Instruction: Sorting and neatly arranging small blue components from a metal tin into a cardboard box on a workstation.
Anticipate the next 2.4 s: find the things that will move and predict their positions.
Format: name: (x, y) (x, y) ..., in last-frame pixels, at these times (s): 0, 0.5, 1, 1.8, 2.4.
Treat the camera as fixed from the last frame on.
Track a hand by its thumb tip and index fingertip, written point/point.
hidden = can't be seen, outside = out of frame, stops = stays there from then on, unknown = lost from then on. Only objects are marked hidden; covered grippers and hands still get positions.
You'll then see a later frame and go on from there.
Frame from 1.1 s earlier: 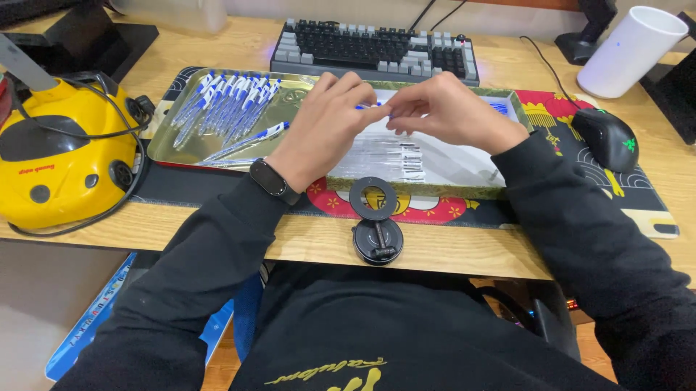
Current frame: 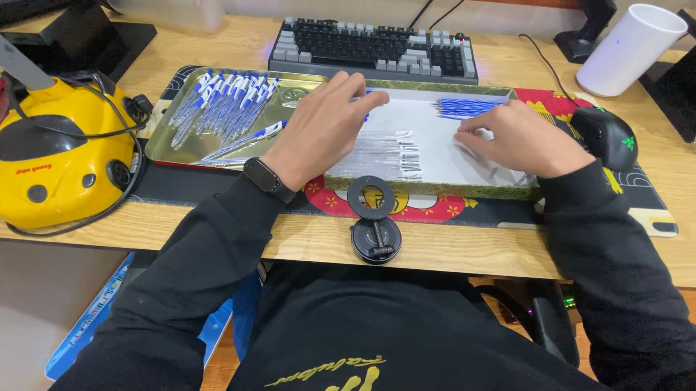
small clear pen tip: hidden hidden hidden (409, 134) (472, 147)
left hand: (355, 109)/(380, 97) (355, 109)/(380, 100) (360, 113)/(389, 104) (397, 131)/(409, 140) (395, 137)/(409, 111)
right hand: (458, 138)/(459, 136) (455, 138)/(454, 127) (448, 126)/(443, 120) (412, 150)/(404, 141) (479, 147)/(468, 148)

